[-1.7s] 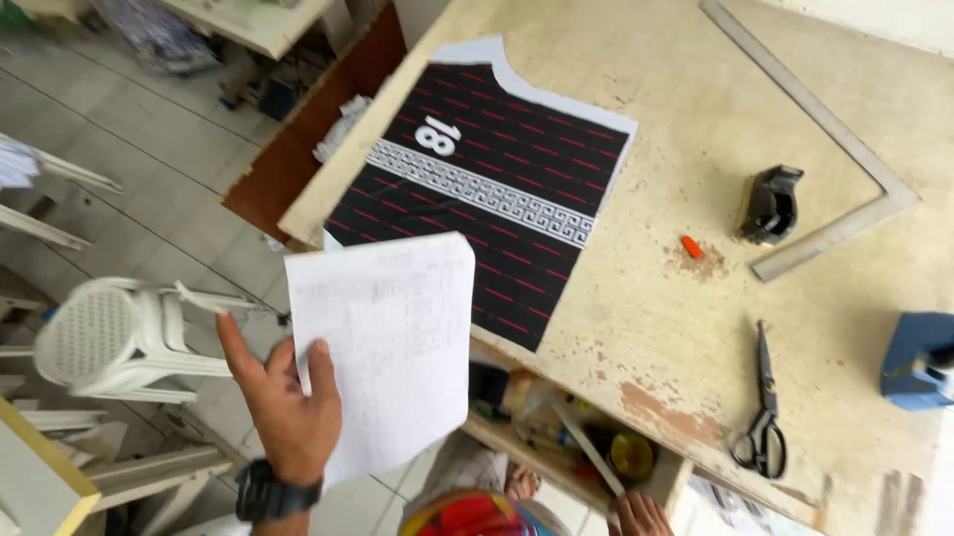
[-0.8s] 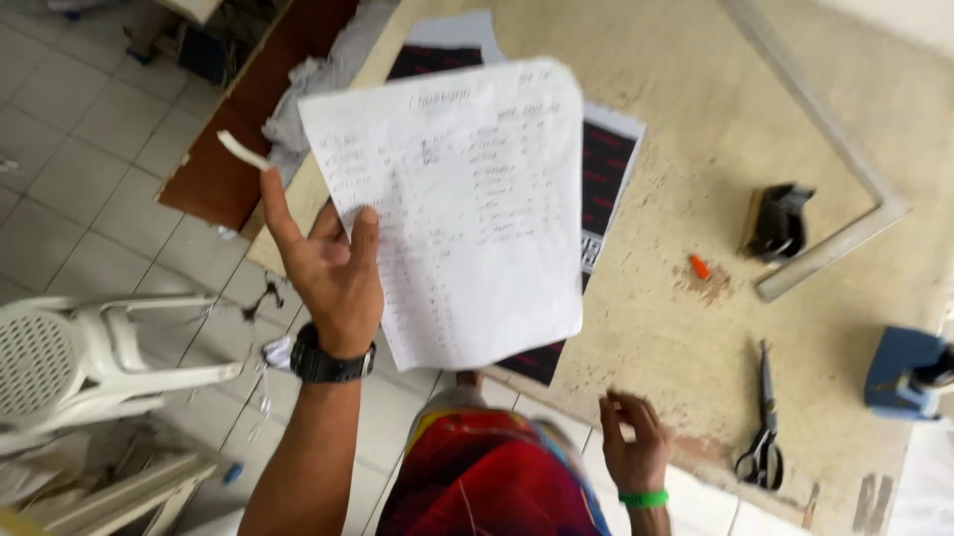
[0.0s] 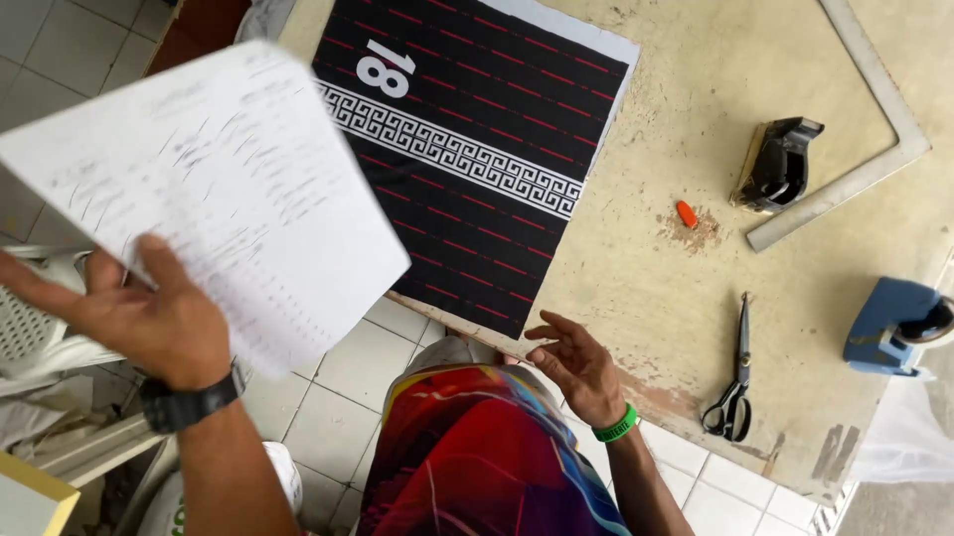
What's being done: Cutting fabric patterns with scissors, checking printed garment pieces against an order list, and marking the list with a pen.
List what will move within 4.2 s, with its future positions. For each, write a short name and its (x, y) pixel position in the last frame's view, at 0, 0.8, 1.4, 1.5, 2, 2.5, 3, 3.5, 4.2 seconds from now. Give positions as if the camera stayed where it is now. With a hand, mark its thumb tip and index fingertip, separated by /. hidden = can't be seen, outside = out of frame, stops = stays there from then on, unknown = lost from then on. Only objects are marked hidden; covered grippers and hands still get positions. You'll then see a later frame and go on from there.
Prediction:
handwritten paper order list: (221, 201) (213, 141) (193, 163) (200, 155) (210, 132) (235, 108) (235, 108) (240, 105) (507, 125)
strip of masking tape: (8, 80) outside outside outside outside outside outside outside outside
left hand: (136, 235)/outside (98, 142)/outside (115, 143)/(3, 99) (115, 142)/outside (38, 102)/outside (66, 107)/outside (69, 115)/outside (86, 106)/outside (277, 72)/(258, 36)
right hand: (537, 357)/(542, 317) (453, 265)/(465, 241) (299, 267)/(320, 242) (302, 266)/(321, 237) (317, 256)/(322, 252) (334, 248)/(339, 247) (336, 245)/(341, 245) (340, 244)/(345, 243) (524, 216)/(528, 220)

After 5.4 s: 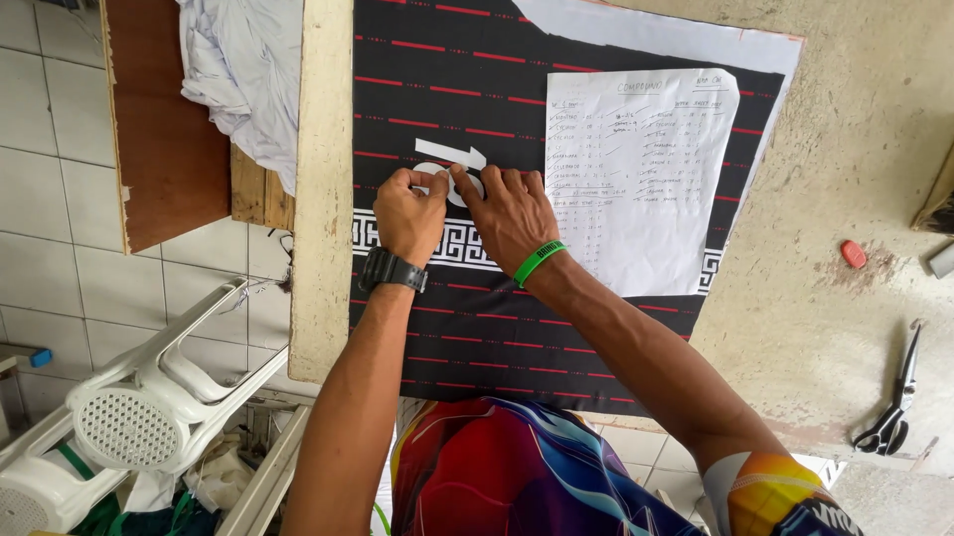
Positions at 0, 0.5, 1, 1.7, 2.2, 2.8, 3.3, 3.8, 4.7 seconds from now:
strip of masking tape: (444, 179) (415, 159) (444, 167) stops
wooden table drawer: hidden hidden hidden hidden hidden (589, 381) (628, 449) stops
left hand: (438, 175)/(435, 187) (373, 200)/(399, 163) (453, 219)/(439, 225) (617, 449)/(599, 429) outside/(451, 532) outside outside outside outside/(678, 528)
right hand: (486, 199)/(456, 168) (482, 187)/(476, 157) (750, 443)/(748, 418) (670, 467)/(660, 444) (606, 402)/(614, 363) (567, 466)/(583, 426) (663, 518)/(648, 509) (634, 420)/(635, 418) (728, 522)/(723, 509)

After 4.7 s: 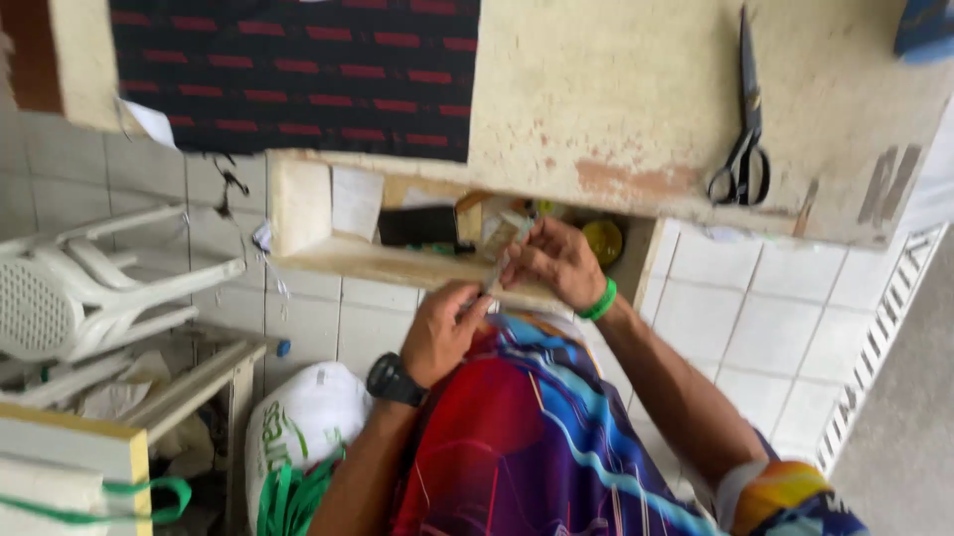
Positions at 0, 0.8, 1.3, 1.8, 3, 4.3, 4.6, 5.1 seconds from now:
ballpoint pen: (507, 261) (651, 58) outside outside outside outside outside outside
left hand: (486, 304)/(480, 287) (315, 72)/(316, 45) outside outside outside outside stops
right hand: (513, 249)/(515, 245) (589, 67)/(587, 44) outside outside outside outside outside outside

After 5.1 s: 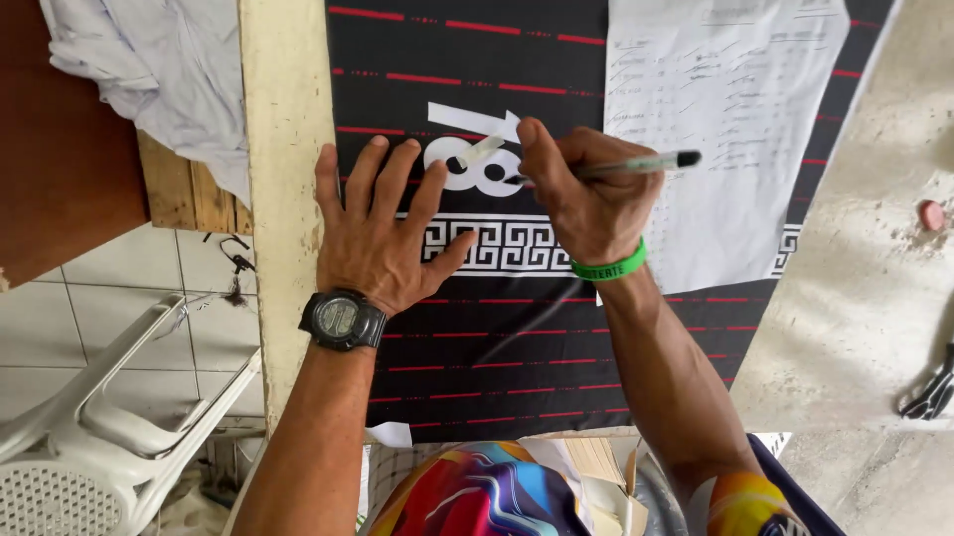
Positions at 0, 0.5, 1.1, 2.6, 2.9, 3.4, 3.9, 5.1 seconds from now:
ballpoint pen: (608, 168) (545, 179) (541, 173) (540, 169) (574, 159) (560, 192) (560, 197) (551, 174)
right hand: (515, 131)/(528, 177) (481, 135)/(516, 176) (481, 128)/(515, 173) (489, 123)/(515, 169) (515, 114)/(534, 162) (491, 170)/(509, 154) (492, 165)/(517, 158) (495, 131)/(535, 171)

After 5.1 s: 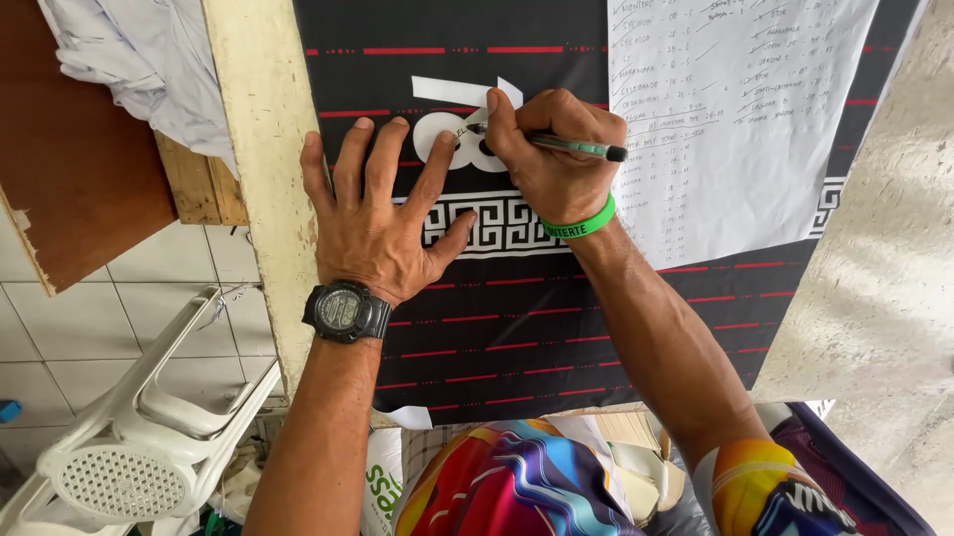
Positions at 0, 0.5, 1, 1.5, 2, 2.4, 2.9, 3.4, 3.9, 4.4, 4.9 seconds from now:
ballpoint pen: (552, 141) (552, 142) (569, 129) (572, 136) (559, 139) (557, 134) (558, 136) (562, 135) stops
right hand: (486, 99)/(534, 140) (488, 97)/(530, 142) (505, 85)/(538, 134) (512, 95)/(547, 140) (499, 91)/(538, 138) (498, 88)/(535, 136) (500, 87)/(540, 137) (504, 83)/(541, 134) (511, 83)/(548, 135) (512, 83)/(549, 134) (502, 86)/(533, 130)

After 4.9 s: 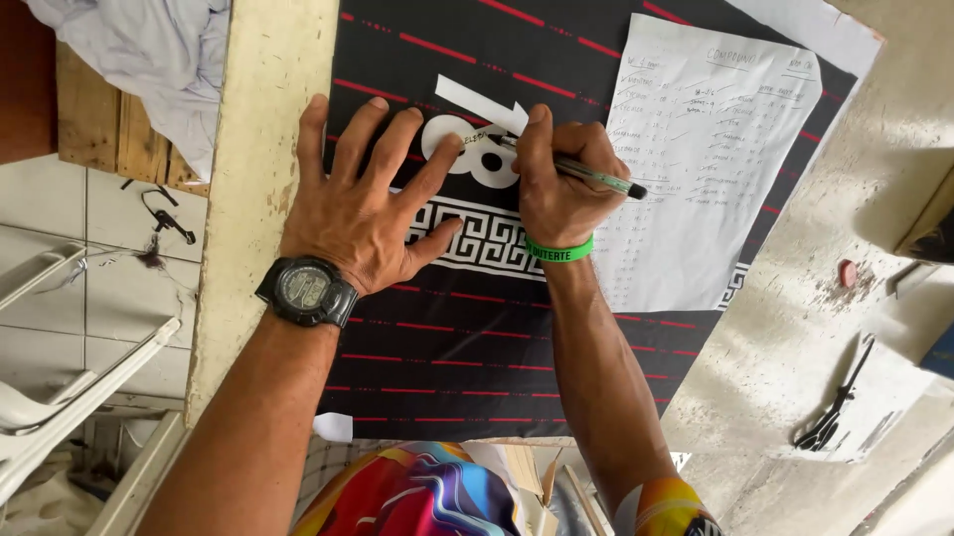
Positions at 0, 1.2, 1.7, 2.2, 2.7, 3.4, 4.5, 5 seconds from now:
ballpoint pen: (575, 168) (579, 169) (570, 166) (571, 164) (578, 163) (575, 170) (572, 165) (589, 152)
right hand: (531, 112)/(544, 159) (541, 110)/(554, 162) (534, 110)/(550, 161) (535, 109)/(548, 159) (541, 106)/(554, 158) (539, 110)/(555, 164) (531, 111)/(551, 163) (564, 96)/(566, 148)

